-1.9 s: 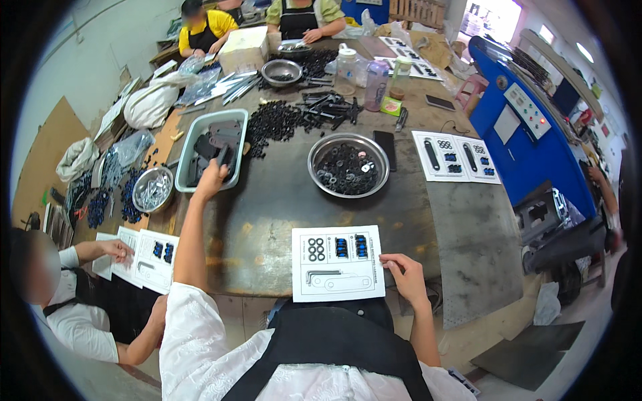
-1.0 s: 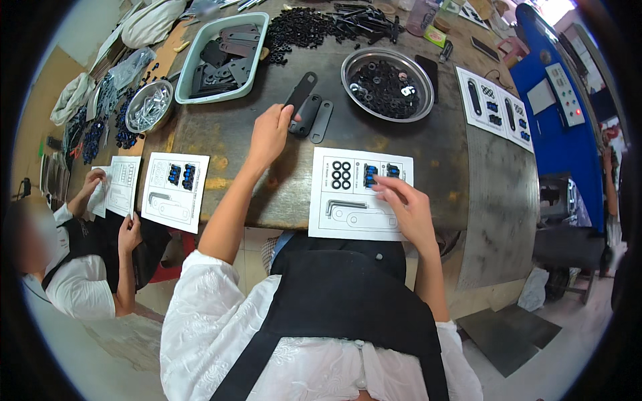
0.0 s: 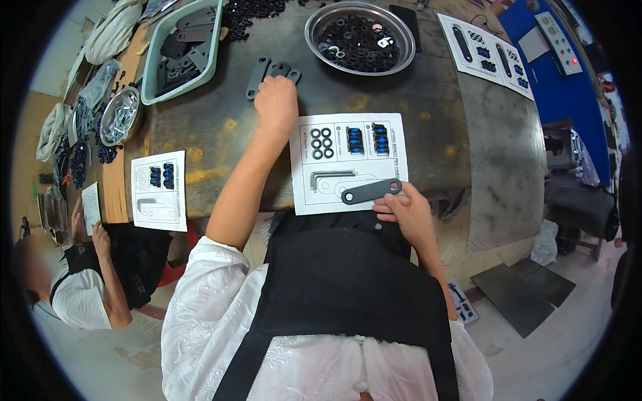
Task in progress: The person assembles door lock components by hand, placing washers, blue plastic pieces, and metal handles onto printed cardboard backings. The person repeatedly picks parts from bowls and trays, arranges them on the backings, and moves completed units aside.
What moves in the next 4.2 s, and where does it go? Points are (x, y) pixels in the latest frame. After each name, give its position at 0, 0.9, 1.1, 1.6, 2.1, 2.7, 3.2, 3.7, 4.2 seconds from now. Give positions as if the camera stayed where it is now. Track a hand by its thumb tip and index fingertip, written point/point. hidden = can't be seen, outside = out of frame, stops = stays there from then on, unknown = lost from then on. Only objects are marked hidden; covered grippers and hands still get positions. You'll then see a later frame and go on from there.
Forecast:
printed cardboard backing with parts: (349, 163) (349, 163) (349, 163) (349, 163) (349, 163) (349, 163) (349, 163) (361, 160) (449, 165)
dark metal handle plate: (371, 190) (390, 189) (395, 180) (390, 189) (380, 188) (358, 184) (358, 183) (567, 159) (567, 159)
dark metal handle plate: hidden (358, 190) (363, 190) (358, 191) (351, 193) (337, 186) (552, 140) stops
left hand: (284, 93)/(280, 89) (371, 182)/(370, 180) (374, 179)/(375, 176) (354, 209)/(352, 200) (341, 204)/(339, 198) (324, 196)/(320, 191) (300, 182)/(297, 178) (290, 175)/(294, 165) (401, 145)/(401, 136)
right hand: (387, 195)/(388, 183) (392, 179)/(389, 161) (390, 188)/(383, 160) (382, 190)/(379, 182) (382, 200)/(377, 180) (365, 197)/(362, 178) (377, 187)/(380, 165) (429, 180)/(422, 168) (482, 210)/(480, 199)

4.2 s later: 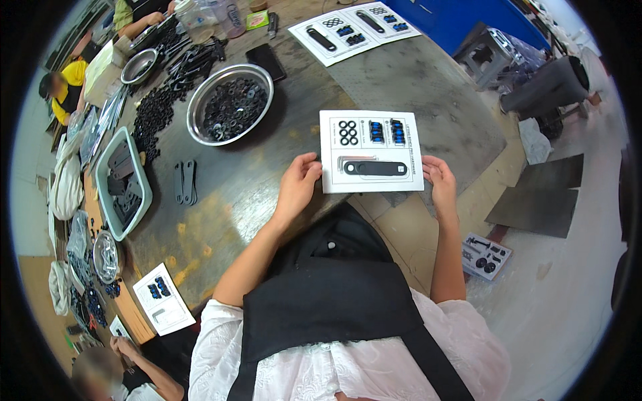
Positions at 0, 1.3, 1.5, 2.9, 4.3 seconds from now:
printed cardboard backing with parts: (371, 151) (423, 86) (423, 77) (426, 68) (418, 66)
printed cardboard backing with parts: (162, 300) (162, 300) (162, 300) (162, 300) (187, 276)
left hand: (315, 164)/(315, 156) (314, 126)/(317, 119) (312, 127)/(315, 122) (319, 130)/(322, 125) (162, 296)/(161, 295)
right hand: (430, 167)/(423, 158) (429, 128)/(438, 115) (428, 116)/(437, 105) (432, 105)/(440, 94) (247, 258)/(228, 251)

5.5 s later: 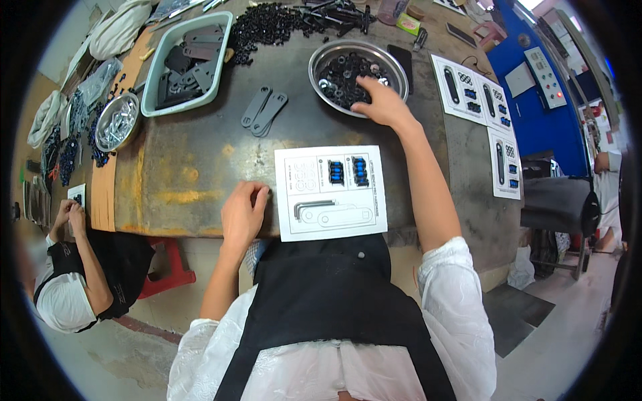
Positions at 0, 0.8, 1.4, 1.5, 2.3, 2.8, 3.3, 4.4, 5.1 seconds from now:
bunch of black washers: hidden (301, 166) (301, 170) (301, 171) (301, 172) (297, 178) (297, 178) (291, 176) (305, 176)
left hand: (263, 192)/(259, 192) (236, 189)/(236, 189) (253, 191)/(255, 186) (265, 191)/(268, 183) (292, 191)/(298, 178) (289, 201)/(299, 190) (281, 184)/(291, 171) (276, 187)/(283, 177) (284, 173)/(291, 161)
right hand: (355, 102)/(356, 82) (309, 171)/(310, 161) (313, 171)/(315, 161) (312, 170)/(315, 161) (318, 166)/(302, 164) (318, 192)/(312, 184) (315, 181)/(308, 174) (298, 170)/(295, 166) (322, 163)/(317, 158)

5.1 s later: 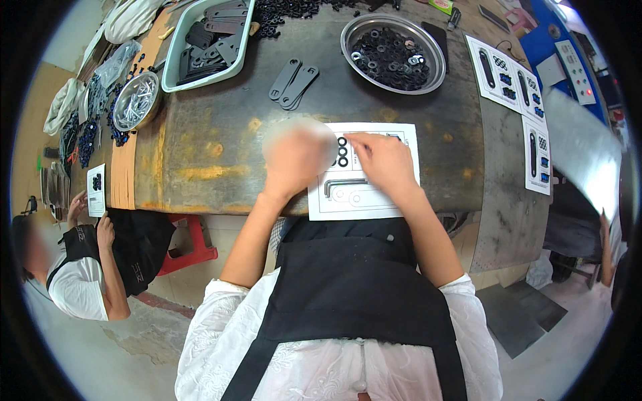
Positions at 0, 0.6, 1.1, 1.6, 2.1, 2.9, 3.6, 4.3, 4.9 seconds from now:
dark metal handle plate: hidden (285, 73) (252, 86) (240, 117) (258, 134) (267, 141) (356, 197) (345, 193) (353, 191)
dark metal handle plate: hidden hidden hidden (272, 107) (366, 176) (366, 197) (376, 197) (366, 193) (374, 193)
left hand: (316, 147)/(324, 135) (289, 81)/(272, 77) (255, 92)/(243, 99) (234, 123)/(234, 122) (256, 128)/(239, 128) (275, 128)/(272, 133) (358, 212)/(356, 205) (337, 204)/(334, 201) (290, 177)/(286, 174)
right hand: (358, 139)/(352, 133) (326, 93)/(308, 86) (284, 104)/(277, 98) (259, 101)/(262, 100) (389, 178)/(386, 177) (412, 195)/(400, 180) (403, 197)/(402, 183) (378, 204)/(381, 186) (422, 188)/(423, 171)

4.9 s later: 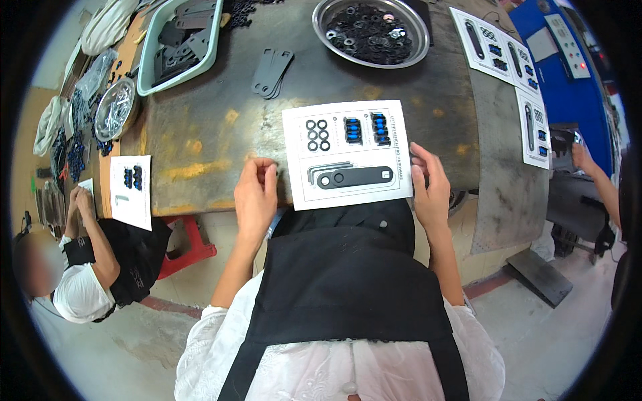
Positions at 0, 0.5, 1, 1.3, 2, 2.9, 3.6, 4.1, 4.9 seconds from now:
printed cardboard backing with parts: (347, 154) (381, 152) (466, 179) (492, 199) (513, 220) (531, 207) (531, 201) stops
left hand: (272, 168)/(269, 165) (310, 163)/(307, 150) (432, 148)/(428, 134) (475, 165)/(472, 149) (506, 185)/(510, 169) (500, 204)/(516, 182) (503, 200)/(517, 181) stops
right hand: (412, 167)/(413, 149) (446, 175)/(440, 163) (485, 232)/(487, 220) (486, 249)/(489, 239) (477, 249)/(497, 250) (500, 234)/(513, 239) (504, 232)/(518, 234) stops

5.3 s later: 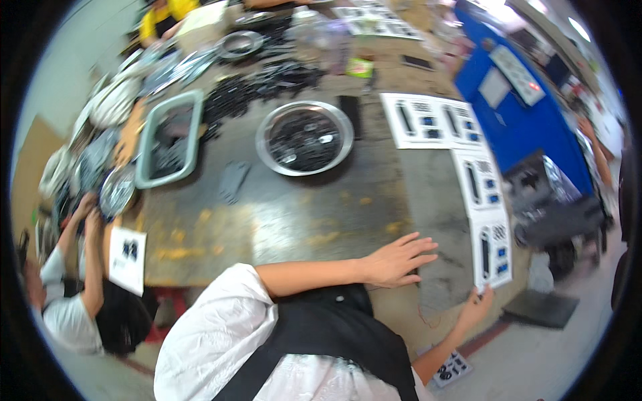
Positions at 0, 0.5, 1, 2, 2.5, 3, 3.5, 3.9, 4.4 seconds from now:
printed cardboard backing with parts: (127, 260) (133, 263) (140, 262) (266, 249) (292, 246) stops
dark metal handle plate: hidden hidden hidden hidden hidden (222, 184) (292, 262) (297, 272) (288, 270)
dark metal handle plate: hidden hidden hidden hidden hidden (225, 185) (303, 263) (342, 254) (304, 277)
left hand: (417, 281)/(435, 256) (111, 269)/(107, 260) (116, 269)/(116, 260) (229, 271)/(224, 258) (238, 183)/(228, 179) (222, 186)/(220, 188) (289, 253)/(295, 255) (284, 271)/(289, 264) (262, 269)/(267, 263)
right hand: (476, 290)/(488, 286) (479, 239)/(483, 227) (393, 221)/(388, 209) (328, 256)/(324, 238) (362, 236)/(356, 224) (357, 245)/(352, 233) (313, 249)/(310, 236) (357, 253)/(355, 243) (326, 284)/(319, 285)

